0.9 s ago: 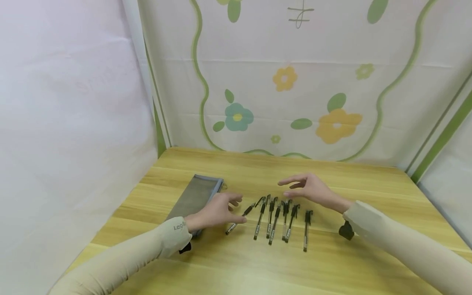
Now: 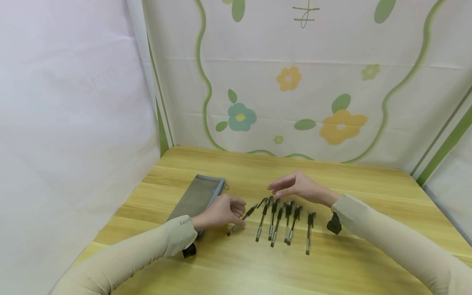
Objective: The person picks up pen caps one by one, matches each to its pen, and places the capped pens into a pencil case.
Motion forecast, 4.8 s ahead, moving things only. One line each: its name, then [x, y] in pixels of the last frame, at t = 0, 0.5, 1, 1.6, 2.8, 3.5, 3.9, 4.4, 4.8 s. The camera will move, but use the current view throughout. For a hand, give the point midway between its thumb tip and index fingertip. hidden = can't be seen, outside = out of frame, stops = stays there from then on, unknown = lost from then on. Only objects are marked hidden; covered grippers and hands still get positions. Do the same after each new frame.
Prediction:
clear pen cap with black clip: [263, 201] [263, 201] [263, 201] [263, 201] [265, 203] [262, 201] [262, 198] [261, 197] [269, 190]
left hand: [246, 216] [245, 218] [242, 214] [242, 207] stops
right hand: [274, 192] [274, 192] [274, 191] [272, 191] [264, 200] [264, 200] [263, 200] [262, 200] [271, 193]

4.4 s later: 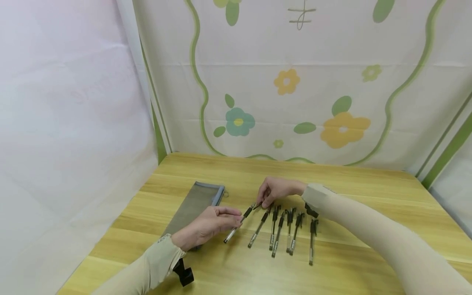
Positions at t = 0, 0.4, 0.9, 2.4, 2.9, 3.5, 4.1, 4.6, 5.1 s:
clear pen with black grip: [240, 224] [241, 221] [246, 213] [266, 226] [268, 219] [271, 204] [271, 201] [271, 203] [272, 207]
clear pen cap with black clip: [259, 205] [267, 197] [286, 198] [290, 205] [293, 204] [294, 196] [295, 195] [294, 199] [295, 201]
left hand: [239, 220] [241, 217] [246, 209] [267, 219] [267, 214] [264, 206] [262, 203] [261, 205] [262, 209]
right hand: [261, 207] [270, 200] [291, 203] [294, 207] [297, 206] [300, 198] [300, 198] [299, 202] [301, 205]

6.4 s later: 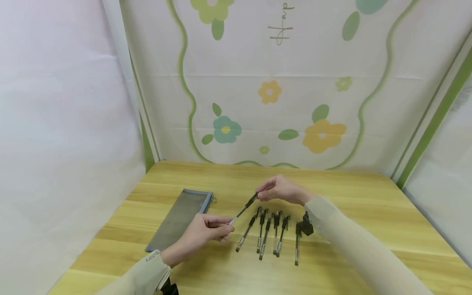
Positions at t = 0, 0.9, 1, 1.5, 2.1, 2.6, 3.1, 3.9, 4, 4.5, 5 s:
clear pen cap with black clip: [254, 197] [246, 202] [245, 202] [241, 203] stops
clear pen with black grip: [247, 231] [247, 231] [247, 231] [247, 231] [247, 231] [247, 231] [247, 231] [248, 230] [247, 229] [244, 222] [241, 220]
left hand: [231, 228] [233, 239] [233, 240] [230, 243] [236, 224] [247, 224] [249, 224] [251, 233] [250, 232] [245, 221] [241, 220]
right hand: [258, 196] [247, 200] [247, 201] [249, 199] [283, 191] [279, 200] [280, 203] [277, 205] [277, 204] [274, 198] [262, 202]

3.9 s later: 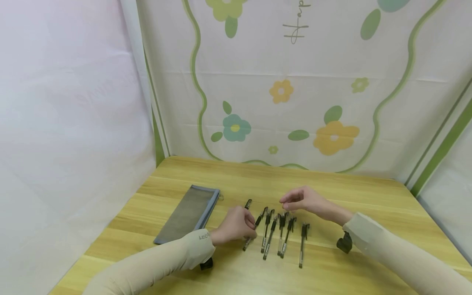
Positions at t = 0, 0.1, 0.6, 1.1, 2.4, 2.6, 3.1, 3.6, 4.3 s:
clear pen with black grip: [254, 230] [253, 229] [249, 222] [246, 220] [245, 220] [244, 220] [244, 220] [242, 215] [246, 221]
clear pen cap with black clip: [265, 211] [265, 211] [265, 211] [265, 211] [263, 210] [261, 209] [262, 196] [285, 200] [295, 209]
left hand: [256, 233] [255, 232] [251, 220] [247, 220] [244, 219] [244, 219] [244, 220] [242, 215] [246, 220]
right hand: [284, 206] [284, 205] [281, 199] [268, 203] [262, 211] [261, 211] [262, 201] [288, 202] [300, 214]

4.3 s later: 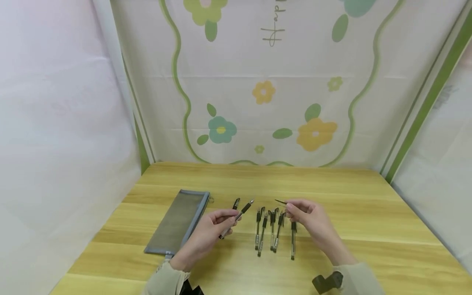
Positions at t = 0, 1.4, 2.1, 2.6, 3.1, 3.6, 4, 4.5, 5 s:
clear pen with black grip: [237, 219] [254, 223] [256, 218] stops
clear pen cap with black clip: [282, 202] [277, 214] [281, 214] [279, 214] [279, 216] [279, 217] [280, 217] [281, 218] [279, 212]
left hand: [236, 218] [253, 225] [251, 220] [251, 219] [250, 218] [251, 221] stops
right hand: [287, 207] [284, 216] [286, 216] [285, 217] [286, 221] [286, 222] [286, 222] [287, 222] [284, 215]

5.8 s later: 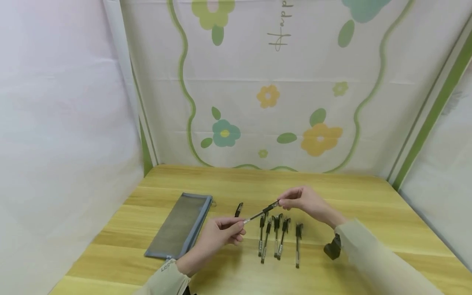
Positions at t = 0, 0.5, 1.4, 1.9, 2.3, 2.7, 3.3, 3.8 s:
clear pen cap with black clip: [274, 205] [268, 203] [256, 203] [254, 206] [255, 208] [259, 209] stops
left hand: [245, 225] [246, 236] [249, 245] [246, 247] [244, 245] [241, 237] [254, 233] [260, 235]
right hand: [280, 204] [271, 201] [257, 201] [256, 205] [257, 206] [264, 199] [283, 206] [286, 210]

